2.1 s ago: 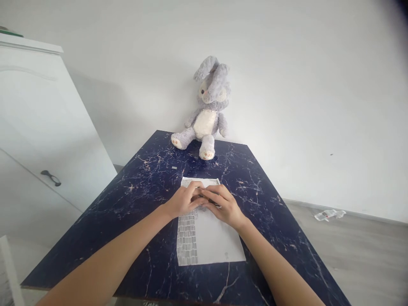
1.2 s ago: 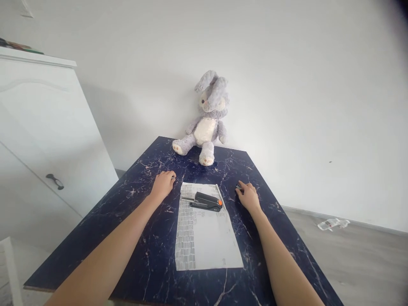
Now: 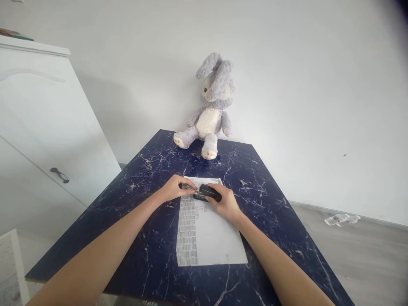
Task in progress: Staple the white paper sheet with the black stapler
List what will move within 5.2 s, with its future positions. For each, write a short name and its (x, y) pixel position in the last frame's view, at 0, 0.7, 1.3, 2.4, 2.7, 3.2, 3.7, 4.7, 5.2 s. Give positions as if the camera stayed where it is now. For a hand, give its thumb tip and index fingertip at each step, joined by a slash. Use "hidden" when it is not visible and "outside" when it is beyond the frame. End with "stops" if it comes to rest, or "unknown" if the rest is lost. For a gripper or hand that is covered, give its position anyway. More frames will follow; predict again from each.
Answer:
black stapler: (207, 193) (208, 193) (208, 191) (210, 194) (214, 192) (249, 203) (233, 202) (230, 202) (230, 203)
white paper sheet: (208, 224) (208, 224) (208, 224) (208, 224) (208, 224) (202, 218) (201, 219) stops
left hand: (195, 192)/(197, 189) (196, 194)/(198, 192) (197, 192)/(198, 189) (200, 197)/(201, 184) (203, 196)/(202, 188) (200, 207)/(207, 201) (208, 225)/(223, 218) unknown
right hand: (209, 196)/(206, 187) (210, 197)/(207, 187) (211, 196)/(208, 186) (210, 198)/(209, 190) (212, 198)/(213, 189) (244, 209)/(247, 206) (222, 211)/(229, 208) (225, 194)/(231, 206) (225, 194)/(230, 206)

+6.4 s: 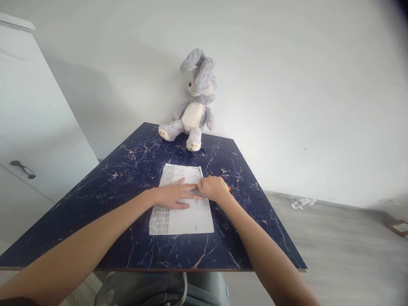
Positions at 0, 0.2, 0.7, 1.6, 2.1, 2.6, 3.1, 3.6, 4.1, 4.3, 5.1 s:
black stapler: (213, 190) (212, 190) (226, 184) (222, 209) (222, 209) (222, 209) (222, 209) (189, 193) (192, 186) stops
white paper sheet: (182, 201) (180, 202) (181, 202) (219, 219) (189, 206) (155, 205) (189, 208) stops
left hand: (188, 207)/(201, 199) (188, 208)/(202, 199) (188, 208)/(200, 201) (161, 155)/(164, 168) (134, 149)/(136, 159) (119, 147)/(121, 157) (171, 164)/(170, 174) (177, 177)/(180, 175) (176, 173)/(180, 172) (174, 167)/(180, 168) (174, 165)/(179, 169)
right hand: (200, 183)/(204, 186) (199, 184)/(203, 187) (224, 187)/(228, 187) (233, 183)/(229, 180) (178, 168)/(186, 161) (153, 175)/(147, 167) (180, 177)/(175, 170) (193, 197)/(190, 192) (204, 188)/(194, 178) (207, 188)/(195, 180) (205, 185)/(194, 179)

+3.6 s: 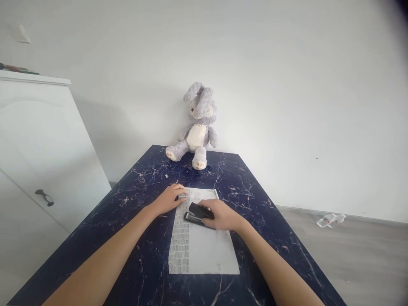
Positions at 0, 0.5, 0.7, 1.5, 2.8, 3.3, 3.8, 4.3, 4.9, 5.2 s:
black stapler: (200, 215) (202, 207) (202, 206) stops
left hand: (186, 198)/(189, 195) (186, 194)/(189, 193) (183, 188)/(189, 189) (183, 186)/(188, 190) (191, 194)/(188, 190) (176, 182)/(176, 183) (169, 184)/(168, 182) (167, 182)/(168, 181) (169, 183)/(171, 175) (166, 183)/(169, 184)
right hand: (203, 220)/(200, 214) (214, 209)/(203, 199) (218, 209)/(205, 200) (215, 206)/(203, 199) (205, 205)/(205, 193) (217, 191)/(217, 186) (233, 188)/(238, 185) (240, 190)/(238, 188) stops

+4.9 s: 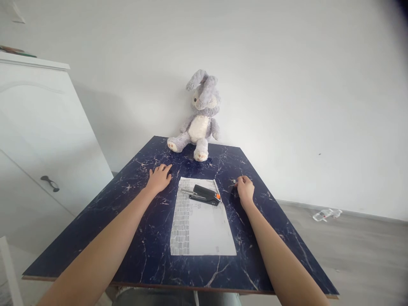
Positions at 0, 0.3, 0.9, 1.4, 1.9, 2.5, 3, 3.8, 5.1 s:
black stapler: (205, 195) (205, 195) (205, 195) (205, 195) (205, 195) (201, 193) (208, 191) (222, 195) (214, 193)
white paper sheet: (201, 218) (201, 218) (201, 218) (201, 218) (201, 218) (201, 218) (201, 218) (190, 210) (192, 209)
left hand: (170, 174)/(172, 166) (168, 173)/(171, 174) (190, 191)/(190, 192) (191, 192)/(191, 193) (189, 193)/(191, 194) (189, 194)/(191, 188) (197, 193)/(199, 186) (203, 216)/(213, 204) unknown
right hand: (240, 181)/(236, 181) (240, 179)/(235, 180) (237, 182)/(232, 183) (236, 182)/(232, 183) (237, 181)/(233, 182) (202, 199)/(201, 193) (206, 195)/(207, 191) (218, 200)/(223, 198) (214, 182)/(220, 195)

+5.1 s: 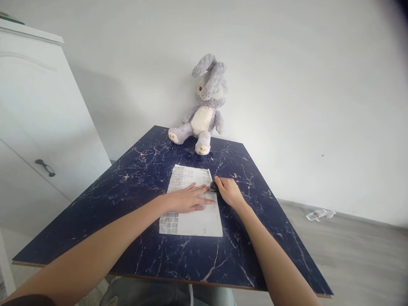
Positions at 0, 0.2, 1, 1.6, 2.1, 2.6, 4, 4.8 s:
black stapler: (215, 188) (216, 188) (219, 190) (219, 190) (219, 190) (219, 190) (219, 190) (203, 186)
right hand: (215, 177)/(221, 191) (216, 177)/(221, 190) (232, 168)/(224, 163) (237, 154)/(240, 170) (200, 168)/(203, 171) (200, 171)/(202, 174) (214, 166)/(214, 173) (200, 192)/(207, 191)

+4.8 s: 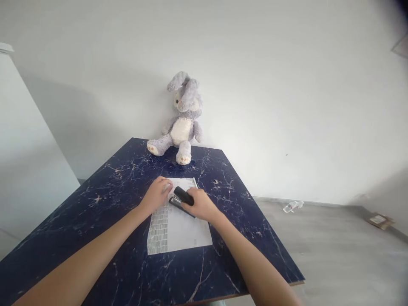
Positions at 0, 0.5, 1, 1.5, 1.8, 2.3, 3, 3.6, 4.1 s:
black stapler: (182, 200) (213, 216) (202, 217) (202, 217) (202, 217) (202, 217) (202, 217) (192, 216) (186, 203)
white paper sheet: (178, 218) (178, 218) (217, 232) (199, 231) (201, 224) (150, 222) (164, 230) (186, 222) (186, 222)
left hand: (171, 186)/(173, 186) (162, 180)/(164, 184) (153, 173)/(157, 178) (127, 164)/(135, 171) (130, 164)/(137, 171) (121, 169)/(127, 176) (124, 169)/(130, 177) (174, 205)/(179, 198) (168, 197)/(172, 190)
right hand: (182, 205)/(189, 203) (218, 222)/(223, 222) (206, 193)/(208, 183) (197, 189)/(202, 180) (204, 187)/(211, 180) (153, 182)/(158, 173) (166, 198)/(158, 190) (190, 212)/(191, 207) (189, 204)/(182, 198)

